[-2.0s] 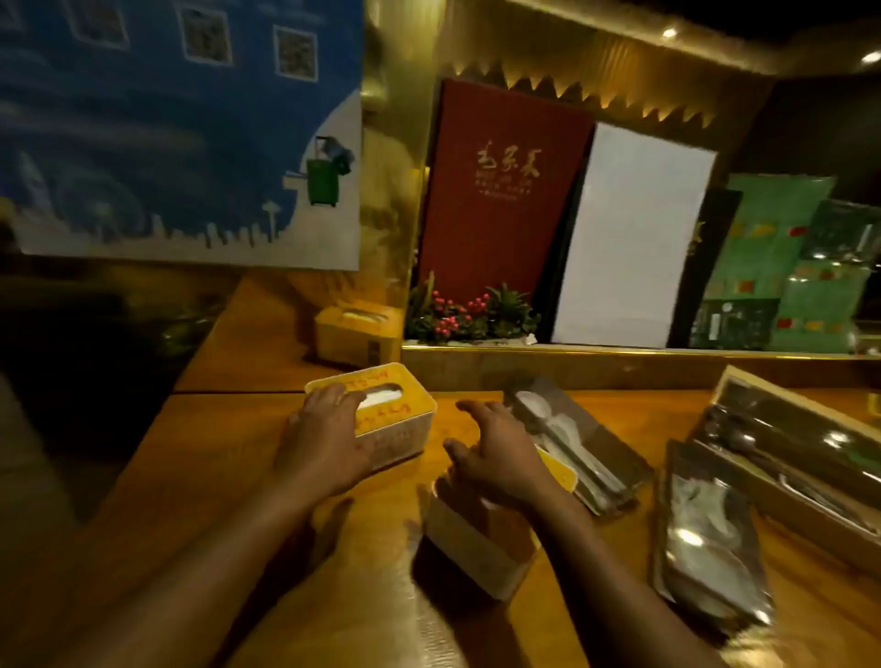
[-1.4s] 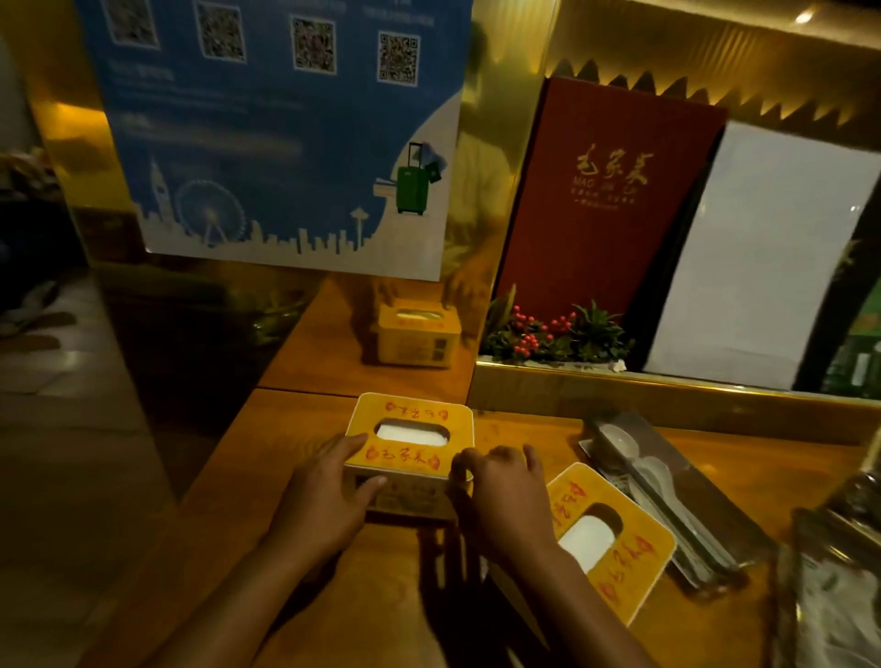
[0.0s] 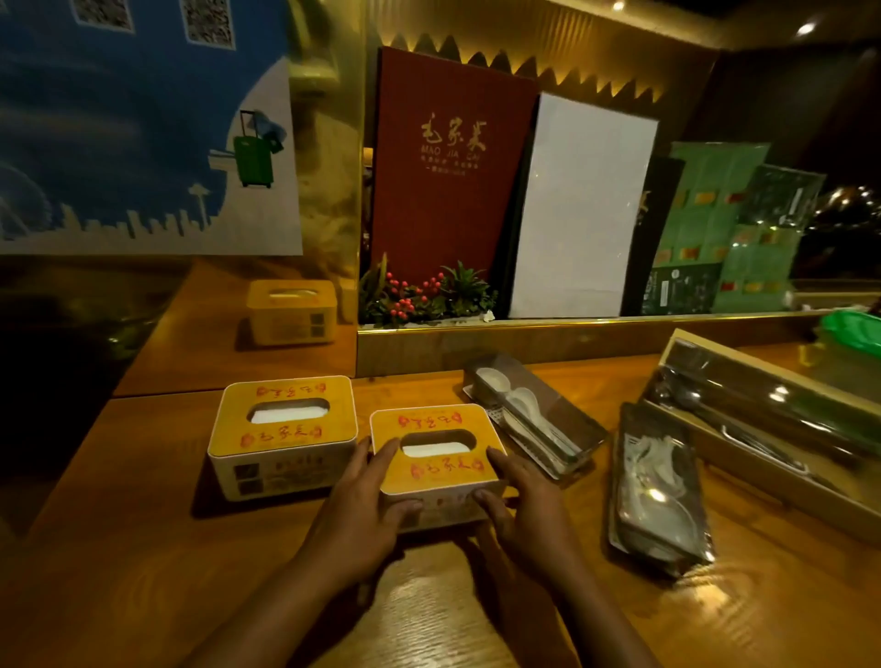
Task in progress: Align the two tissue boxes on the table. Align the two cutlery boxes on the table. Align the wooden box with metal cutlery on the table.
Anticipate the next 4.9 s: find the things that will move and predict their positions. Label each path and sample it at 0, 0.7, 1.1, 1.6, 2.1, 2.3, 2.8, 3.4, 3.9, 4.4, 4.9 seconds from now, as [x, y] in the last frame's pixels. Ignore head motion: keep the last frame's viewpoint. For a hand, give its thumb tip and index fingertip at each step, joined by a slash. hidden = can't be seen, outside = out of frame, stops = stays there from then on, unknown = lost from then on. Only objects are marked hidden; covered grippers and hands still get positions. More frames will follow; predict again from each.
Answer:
grey cutlery box with white spoons and small cup: [533, 416] [529, 414] [526, 423] [528, 437] [525, 447] stops
grey cutlery box with white spoons and dish: [658, 485] [658, 485] [658, 485] [658, 485] [647, 475] [647, 484] [654, 492] [649, 468] [667, 479] stops
wooden box with metal cutlery: [774, 427] [774, 427] [774, 427] [774, 427] [774, 427] [774, 427] [774, 427] [774, 427] [771, 436] [726, 436] [677, 405]
left hand: [418, 499]/[397, 427] [441, 495]/[424, 426] [578, 500]/[559, 449] [585, 535]/[548, 469] [605, 541]/[573, 473] [676, 559]/[629, 499] [727, 587]/[687, 537] [694, 541]/[692, 519] [761, 416]/[723, 395] [722, 383]/[671, 364] [668, 360]/[613, 340]
right hand: [477, 492]/[490, 443] [568, 458]/[574, 398] [551, 488]/[538, 443] [561, 545]/[541, 483] [674, 531]/[668, 454] [693, 562]/[675, 485] [736, 568]/[709, 517] [730, 542]/[697, 478] outside outside [832, 441]/[848, 402]

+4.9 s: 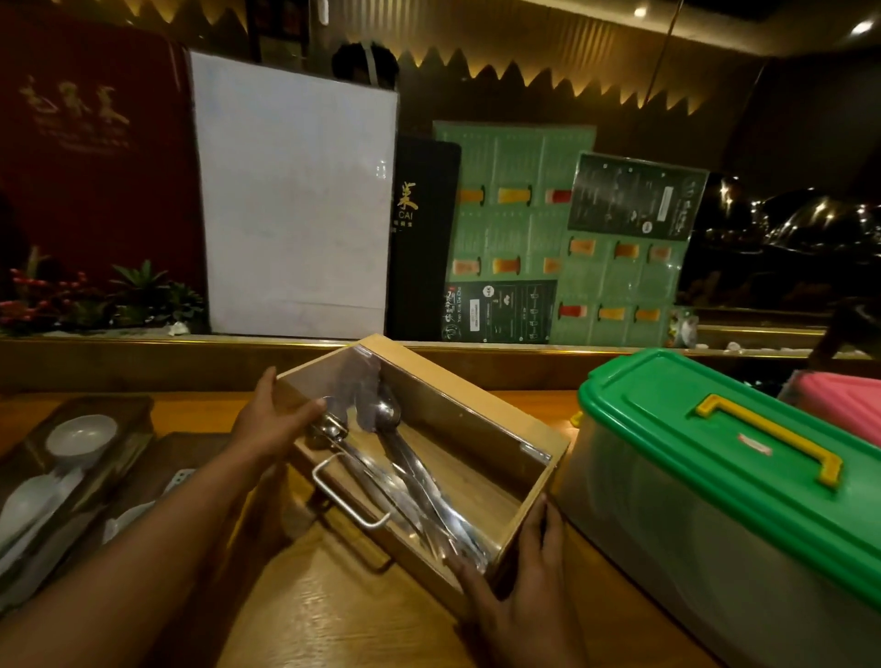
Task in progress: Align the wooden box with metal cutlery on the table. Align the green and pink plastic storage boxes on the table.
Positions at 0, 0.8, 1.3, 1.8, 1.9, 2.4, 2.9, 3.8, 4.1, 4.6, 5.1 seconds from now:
wooden box with metal cutlery: [420, 461] [417, 450] [389, 469] [392, 476] [391, 478] stops
plastic storage box with green lid: [736, 496] [736, 496] [736, 496] [736, 496] [736, 496] [697, 480] [688, 484] [701, 472] [694, 478] stops
plastic storage box with pink lid: [840, 402] [840, 402] [840, 402] [840, 402] [840, 402] [840, 402] [840, 402] [840, 402] [840, 402] outside [821, 444]
left hand: [324, 400]/[275, 368] [336, 456]/[265, 443] [325, 521]/[238, 502] [352, 555]/[254, 513] [405, 577]/[325, 514] outside/[820, 519] [777, 523]/[733, 474] [751, 479]/[701, 445] outside outside outside
right hand: [449, 554]/[545, 489] [531, 482]/[541, 452] [545, 505]/[548, 466] [584, 585]/[575, 525] [635, 619]/[611, 560] outside outside outside outside outside outside

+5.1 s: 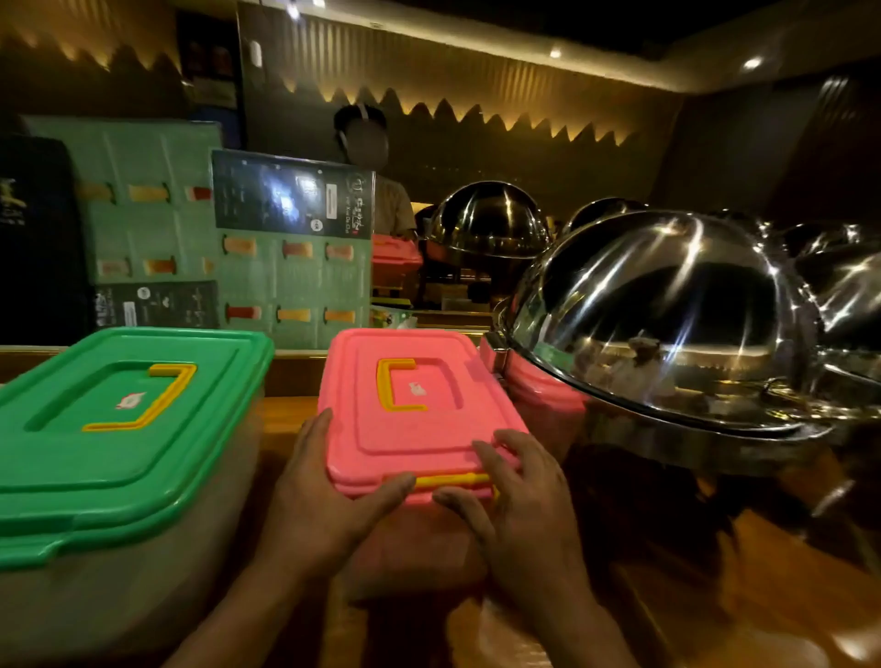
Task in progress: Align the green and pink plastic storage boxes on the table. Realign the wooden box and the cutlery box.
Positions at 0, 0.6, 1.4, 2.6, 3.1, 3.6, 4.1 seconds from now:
plastic storage box with green lid: [117, 475] [117, 475] [117, 475] [186, 437] [213, 423] stops
plastic storage box with pink lid: [416, 441] [418, 412] [417, 408] stops
left hand: [411, 483]/[336, 407] [418, 438]/[371, 385] [343, 414]/[313, 355] [74, 495]/[71, 394] [117, 470]/[119, 383] [106, 478]/[117, 383] [83, 479]/[84, 388]
right hand: [446, 484]/[478, 446] [443, 439]/[468, 419] [393, 463]/[409, 429] [168, 481]/[269, 438] [199, 456]/[295, 409] [204, 458]/[293, 419] [211, 464]/[297, 430]

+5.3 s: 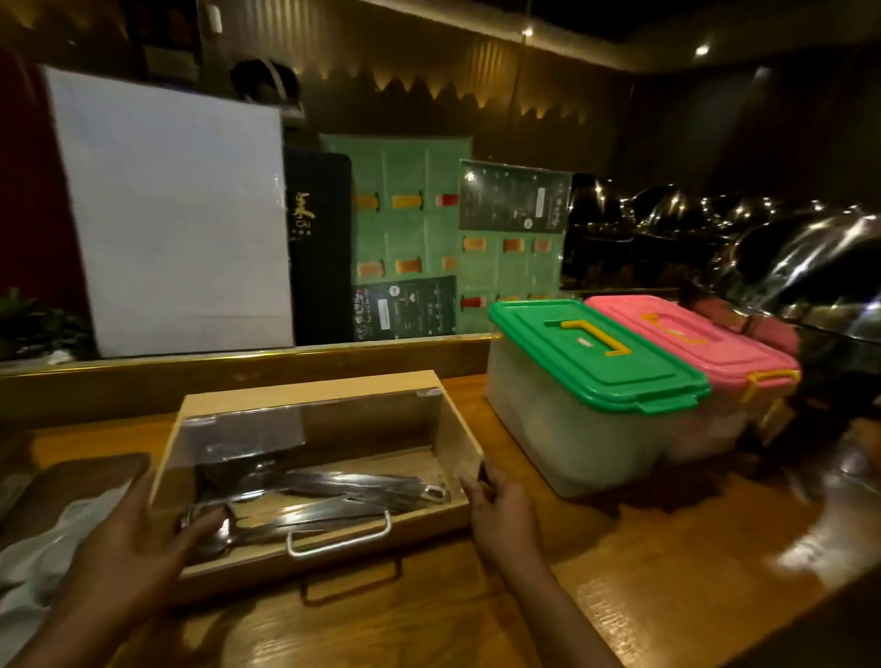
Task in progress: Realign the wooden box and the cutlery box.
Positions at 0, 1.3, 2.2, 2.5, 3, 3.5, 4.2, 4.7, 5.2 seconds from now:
grey cutlery box with white spoons and dish: [55, 537] [55, 537] [55, 537] [55, 537] [50, 574] [185, 531] [264, 495] stops
wooden box with metal cutlery: [317, 475] [426, 449] [446, 442] stops
left hand: [220, 518]/[165, 475] [357, 485]/[310, 434] [348, 479]/[285, 429] [227, 511]/[202, 469] outside [147, 578]/[117, 497] [237, 532]/[230, 469] [238, 530]/[227, 467] [13, 579]/[34, 521]
right hand: [465, 473]/[472, 454] [553, 447]/[559, 422] [541, 467]/[539, 451] [376, 524]/[368, 510] outside [178, 633]/[205, 560] [250, 615]/[279, 542] [238, 588]/[271, 517] [7, 648]/[61, 575]

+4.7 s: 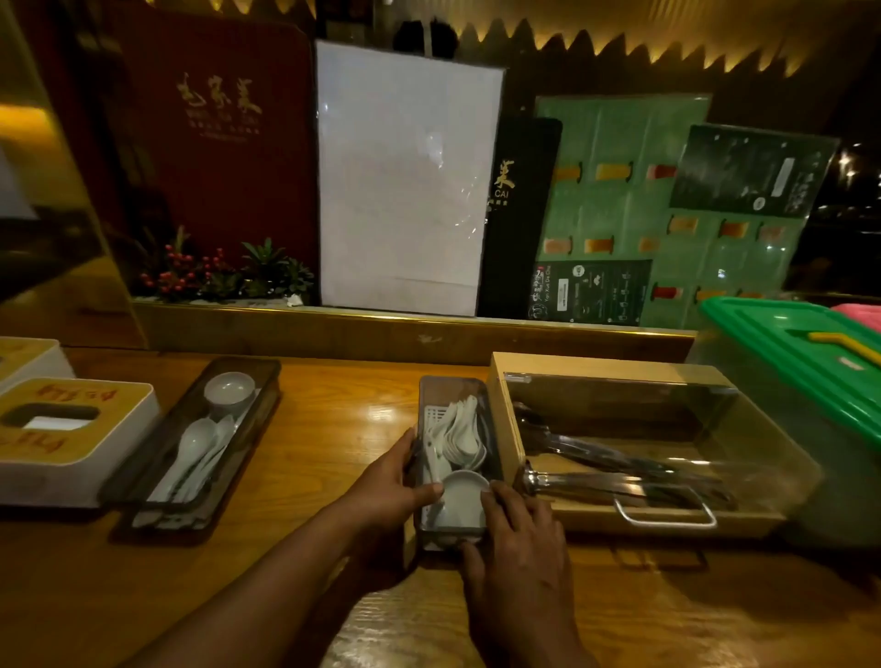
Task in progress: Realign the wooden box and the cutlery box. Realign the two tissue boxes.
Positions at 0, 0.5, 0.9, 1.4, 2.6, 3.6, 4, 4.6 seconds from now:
yellow-topped tissue box: [66, 441] [66, 441] [66, 441] [66, 441] [66, 441] [66, 441] [66, 441] [138, 434]
grey cutlery box with white spoons and small cup: [200, 443] [200, 443] [204, 434] [277, 458] [374, 448] [369, 455] stops
left hand: [446, 487]/[433, 425] [295, 484]/[305, 440] [142, 483]/[147, 424] [236, 489]/[234, 441] [343, 474]/[352, 430] [307, 465]/[307, 422] [93, 441]/[109, 410] [64, 443]/[62, 399]
right hand: [451, 542]/[478, 483] [297, 540]/[325, 490] [151, 522]/[196, 459] [254, 546]/[285, 493] [363, 562]/[388, 495] [280, 523]/[349, 461] [89, 501]/[144, 437] [116, 457]/[153, 429]

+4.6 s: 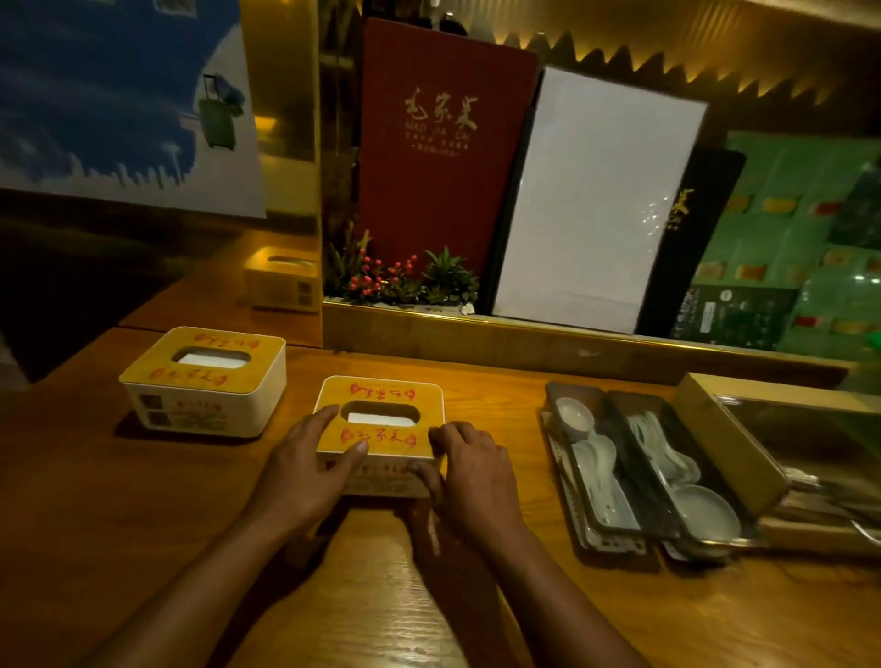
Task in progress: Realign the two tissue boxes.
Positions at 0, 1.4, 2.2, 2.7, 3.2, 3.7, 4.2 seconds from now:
yellow-topped tissue box: [208, 379] [208, 379] [224, 381] [307, 393] [390, 395] stops
yellow-topped tissue box: [380, 434] [500, 403] [510, 405] stops
left hand: [361, 442]/[337, 399] [490, 405]/[468, 368] [194, 385]/[182, 333] [275, 411]/[262, 357] [364, 406]/[354, 355] [375, 406]/[366, 352] [375, 406]/[366, 352]
right hand: [413, 458]/[429, 433] [537, 426]/[553, 398] [215, 410]/[247, 371] [323, 408]/[338, 386] [415, 415]/[432, 396] [424, 410]/[444, 394] [425, 412]/[444, 394]

